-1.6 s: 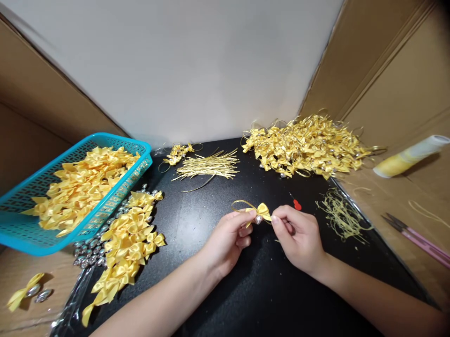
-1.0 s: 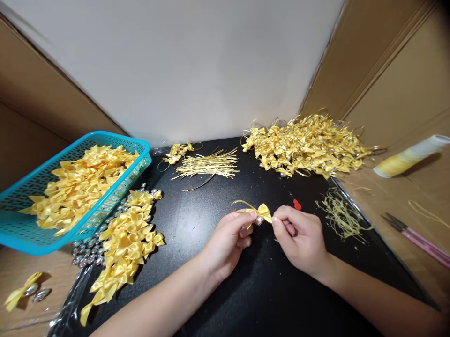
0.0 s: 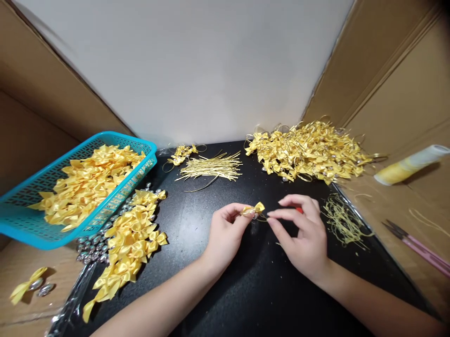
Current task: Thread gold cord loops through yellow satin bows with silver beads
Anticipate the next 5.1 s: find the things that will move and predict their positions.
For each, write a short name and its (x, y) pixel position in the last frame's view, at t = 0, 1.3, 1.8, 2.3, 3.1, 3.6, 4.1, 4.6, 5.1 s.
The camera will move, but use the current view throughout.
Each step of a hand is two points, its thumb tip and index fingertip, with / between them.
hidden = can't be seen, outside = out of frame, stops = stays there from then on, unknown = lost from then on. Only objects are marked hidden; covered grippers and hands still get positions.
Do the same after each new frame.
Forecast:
yellow satin bow with silver bead: (255, 211) (248, 205) (250, 206) (259, 220) (263, 220) (263, 221) (263, 221) (264, 221) (262, 217)
long gold thread with needle: (264, 220) (295, 204) (279, 228) (266, 247) (267, 244) (266, 244) (266, 244) (266, 244) (265, 238)
left hand: (258, 211)/(257, 214) (248, 204)/(249, 206) (251, 205)/(250, 209) (261, 218)/(256, 214) (266, 227)/(260, 224) (266, 229)/(259, 224) (264, 226)/(259, 225) (262, 226)/(258, 226) (261, 223)/(258, 228)
right hand: (270, 218)/(267, 217) (368, 202)/(363, 198) unknown

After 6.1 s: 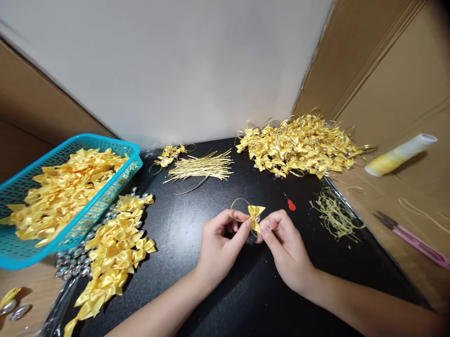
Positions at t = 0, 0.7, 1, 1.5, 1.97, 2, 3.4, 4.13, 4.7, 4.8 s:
long gold thread with needle: (259, 235) (259, 235) hidden hidden hidden hidden (264, 216) (292, 191) (268, 202) (263, 208)
left hand: (251, 222)/(249, 224) (250, 225)/(250, 229) (252, 224)/(251, 230) (258, 220)/(255, 227) (252, 218)/(250, 220) (252, 218)/(250, 221) (251, 219)/(248, 224) (250, 222)/(249, 227) (250, 212)/(248, 219) (248, 211)/(247, 219)
right hand: (264, 227)/(268, 236) (265, 226)/(272, 236) (264, 226)/(272, 235) (260, 227)/(264, 236) (259, 225)/(257, 229) (259, 225)/(257, 229) (298, 190)/(294, 193) (349, 141)/(351, 133) (298, 167)/(299, 172) (268, 186)/(273, 186)

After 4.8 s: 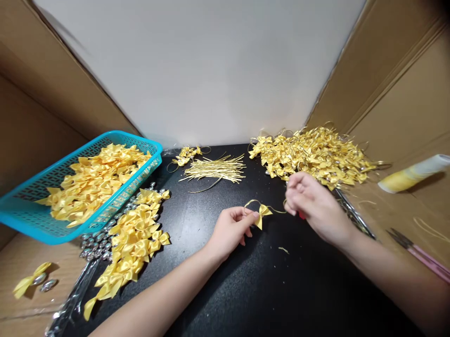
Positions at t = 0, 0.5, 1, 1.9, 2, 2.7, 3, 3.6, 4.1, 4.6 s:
yellow satin bow with silver bead: (262, 215) (253, 211) (247, 208) (252, 217) (251, 217) (252, 220) (253, 220) (252, 222) (252, 218) (251, 223)
long gold thread with needle: (278, 211) (265, 207) (281, 189) (286, 193) (287, 193) (291, 194) (290, 194) (293, 193) (286, 189) (261, 187)
left hand: (260, 214)/(258, 221) (251, 212)/(249, 217) (247, 210)/(241, 209) (252, 218)/(255, 221) (253, 219)/(255, 222) (250, 223)/(255, 221) (257, 220)/(255, 225) (257, 220)/(256, 227) (251, 206)/(246, 200) (246, 180)/(245, 201)
right hand: (284, 190)/(288, 191) (264, 200)/(264, 204) (326, 161)/(328, 165) (331, 155)/(336, 158) (332, 155)/(336, 158) (338, 155)/(344, 159) (335, 151)/(340, 156) (341, 150)/(348, 153) (333, 158)/(332, 162) (278, 184)/(279, 189)

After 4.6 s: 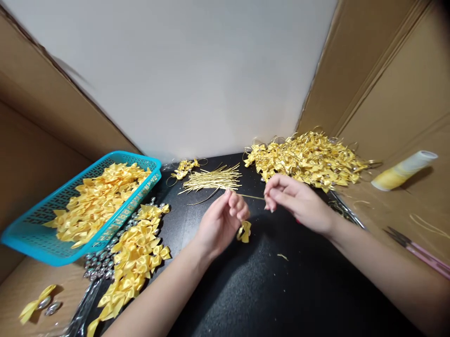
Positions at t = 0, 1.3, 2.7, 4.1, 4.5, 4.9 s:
yellow satin bow with silver bead: (244, 231) (243, 225) (245, 233) (256, 230) (259, 223) (262, 222)
long gold thread with needle: (251, 197) (249, 215) hidden (261, 218) (266, 210) (259, 210)
left hand: (237, 190)/(238, 210) (247, 212)/(256, 222) (246, 217)/(253, 231) (254, 239)/(263, 224) (249, 234)/(260, 228) (251, 233)/(265, 231)
right hand: (266, 193)/(268, 197) (251, 215)/(246, 210) (252, 217)/(244, 215) (264, 210)/(270, 213) (270, 200)/(276, 203) (262, 205)/(266, 208)

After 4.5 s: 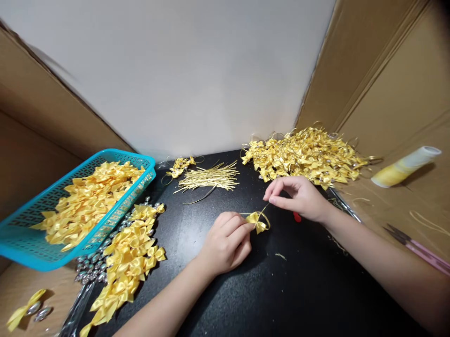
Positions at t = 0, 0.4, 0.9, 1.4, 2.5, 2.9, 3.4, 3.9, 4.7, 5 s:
long gold thread with needle: (264, 210) (256, 210) (262, 204) (262, 206) (266, 196) (268, 197) (268, 207) stops
left hand: (246, 234)/(257, 228) (248, 233)/(262, 232) (257, 208)/(258, 204) (268, 205)/(264, 208) (262, 208)/(262, 204) (266, 209)/(264, 209) (269, 211)/(265, 216) (267, 211)/(266, 213) (265, 208)/(264, 199) (266, 218)/(264, 206)
right hand: (267, 200)/(273, 203) (259, 205)/(263, 207) (264, 196)/(268, 198) (265, 194)/(269, 196) (273, 182)/(276, 182) (277, 183)/(280, 184) (275, 197)/(271, 198) (269, 206)/(271, 210) (270, 201)/(272, 205) (271, 200)/(273, 204)

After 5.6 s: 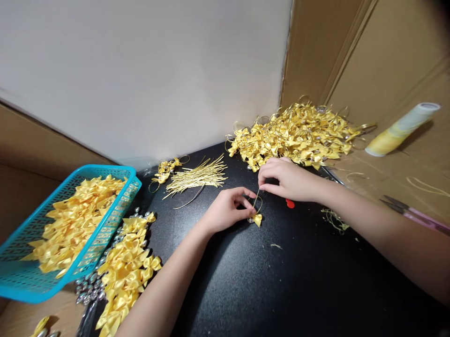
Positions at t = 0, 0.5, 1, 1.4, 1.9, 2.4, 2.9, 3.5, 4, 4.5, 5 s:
left hand: (257, 213)/(256, 201) (256, 210)/(247, 203) (257, 211)/(247, 202) (257, 213)/(248, 204) (255, 212)/(249, 204) (255, 216)/(249, 204) (254, 217)/(249, 206) (254, 217)/(249, 206) (253, 217)/(248, 206) stops
right hand: (261, 187)/(264, 191) (262, 196)/(255, 190) (255, 205)/(256, 209) (256, 198)/(258, 202) unknown

